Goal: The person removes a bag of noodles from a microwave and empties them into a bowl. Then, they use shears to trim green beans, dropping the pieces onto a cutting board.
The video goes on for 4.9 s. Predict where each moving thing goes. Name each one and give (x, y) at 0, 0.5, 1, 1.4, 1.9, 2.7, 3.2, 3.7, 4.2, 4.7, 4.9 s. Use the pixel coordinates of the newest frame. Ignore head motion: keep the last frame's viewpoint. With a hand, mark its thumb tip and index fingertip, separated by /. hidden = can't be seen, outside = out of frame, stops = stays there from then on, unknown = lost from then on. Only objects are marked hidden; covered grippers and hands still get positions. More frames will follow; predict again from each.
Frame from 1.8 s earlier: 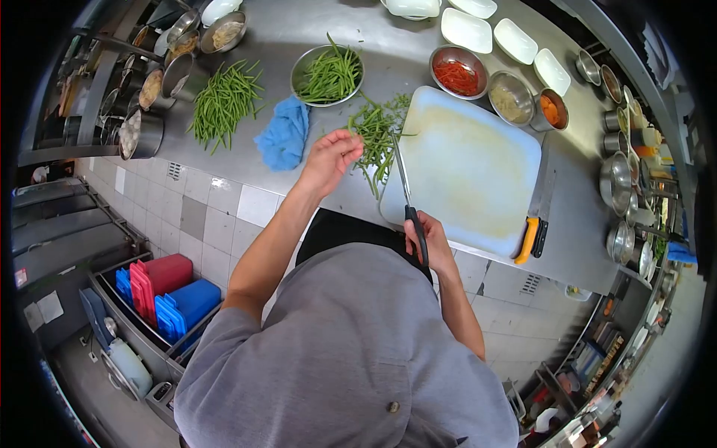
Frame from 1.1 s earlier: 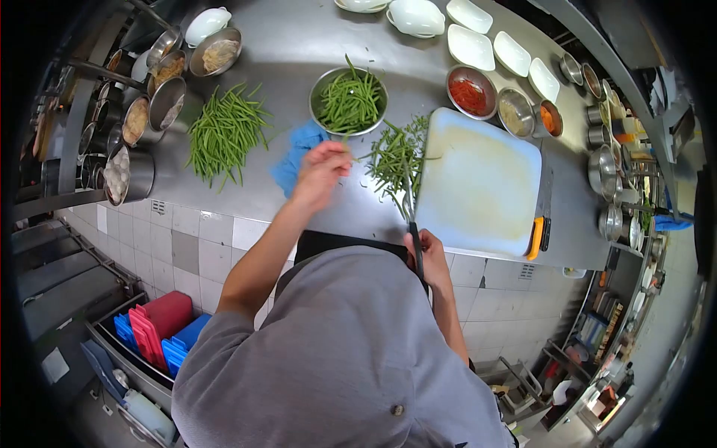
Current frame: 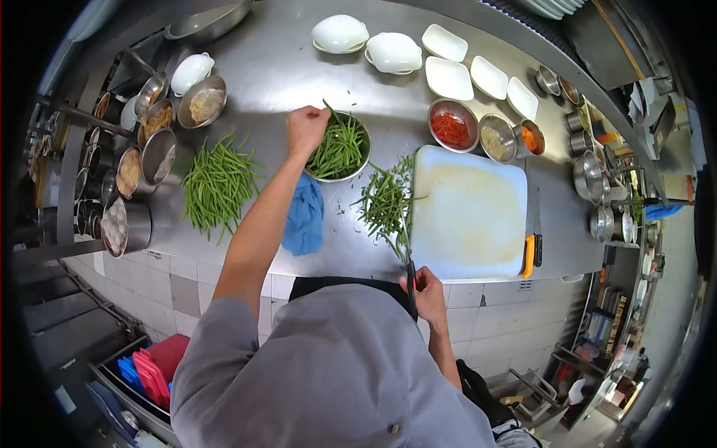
green bean: (334, 114) (334, 106) (347, 164) (359, 187) (364, 201) (370, 207) (369, 207) (352, 202) hidden hidden hidden
left hand: (330, 111)/(323, 118) (328, 101)/(328, 109) (336, 158)/(342, 157) (354, 181)/(357, 181) (361, 192)/(369, 189) (372, 211)/(376, 208) (371, 213)/(377, 209) (344, 203)/(349, 197) (312, 149)/(311, 144) (326, 151)/(324, 142) (335, 167)/(337, 160)

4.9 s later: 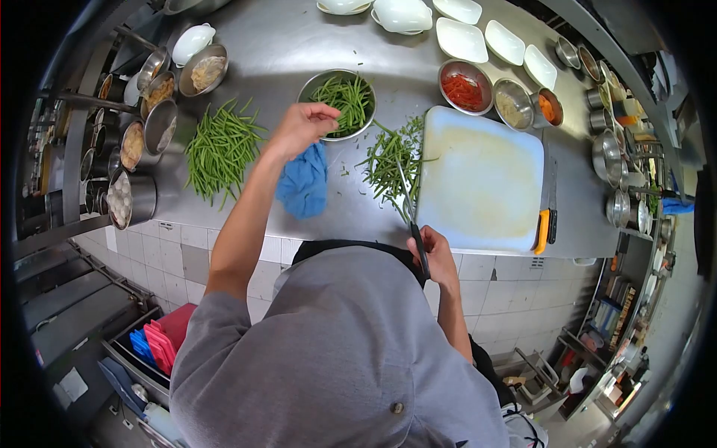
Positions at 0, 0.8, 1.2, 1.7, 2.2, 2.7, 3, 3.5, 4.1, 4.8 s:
green bean: (334, 118) (373, 157) (367, 139) (345, 147) hidden hidden hidden hidden hidden hidden
green bean: hidden hidden hidden hidden hidden (334, 105) (338, 116) (371, 159) (364, 132) (337, 143)
left hand: (336, 124)/(338, 118) (371, 161)/(375, 158) (368, 140)/(370, 137) (348, 148)/(346, 143) (299, 117)/(296, 110) (331, 104)/(331, 98) (337, 118)/(343, 111) (359, 162)/(369, 160) (365, 132)/(368, 130) (335, 146)/(336, 135)

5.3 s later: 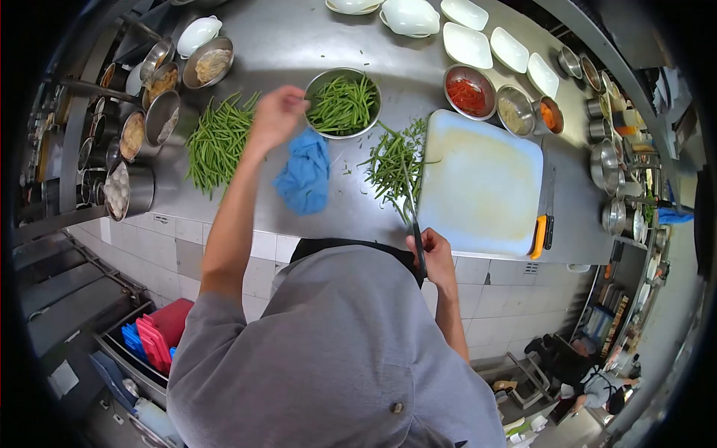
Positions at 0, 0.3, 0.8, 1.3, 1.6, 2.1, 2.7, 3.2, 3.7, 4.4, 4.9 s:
black-handled kitchen shears: (414, 221) (419, 225) (417, 220) (415, 220) (413, 223) (416, 227) (412, 225) (430, 226) (433, 223) (418, 217) (413, 221)
green bean: hidden (361, 88) (347, 72) (373, 167) (373, 174) (376, 151) (374, 150) (228, 103) hidden hidden hidden
green bean: hidden hidden hidden hidden hidden hidden hidden hidden (363, 84) (368, 137) (372, 178)
left hand: (305, 105)/(300, 95) (361, 96)/(352, 94) (348, 75)/(347, 71) (379, 158)/(384, 152) (381, 168)/(385, 163) (374, 148)/(378, 144) (371, 148)/(371, 145) (248, 116)/(242, 107) (366, 92)/(359, 83) (376, 121)/(382, 124) (389, 165)/(388, 165)
right hand: (407, 238)/(422, 250) (411, 242)/(426, 256) (408, 239)/(426, 253) (407, 237)/(418, 246) (405, 239)/(417, 249) (409, 243)/(419, 253) (404, 241)/(416, 252) (420, 238)/(426, 252) (425, 236)/(431, 255) (406, 240)/(424, 247) (403, 240)/(420, 251)

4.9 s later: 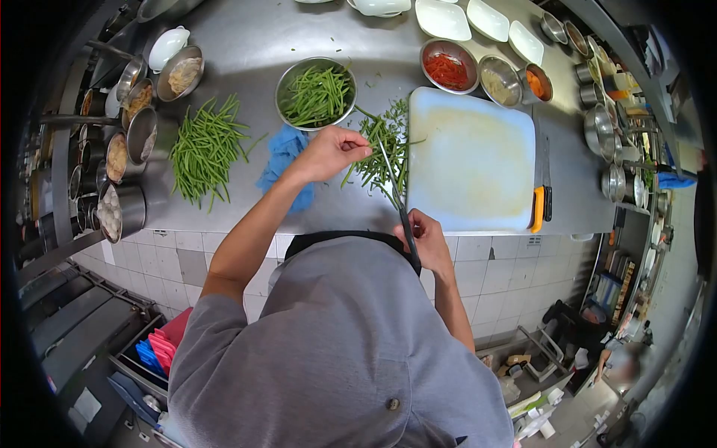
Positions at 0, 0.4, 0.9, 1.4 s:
green bean: (353, 167) (365, 146) (356, 132) (350, 136)
left hand: (369, 152)/(369, 151) (358, 130)/(357, 133) (340, 121)/(337, 128) (339, 125)/(335, 132)

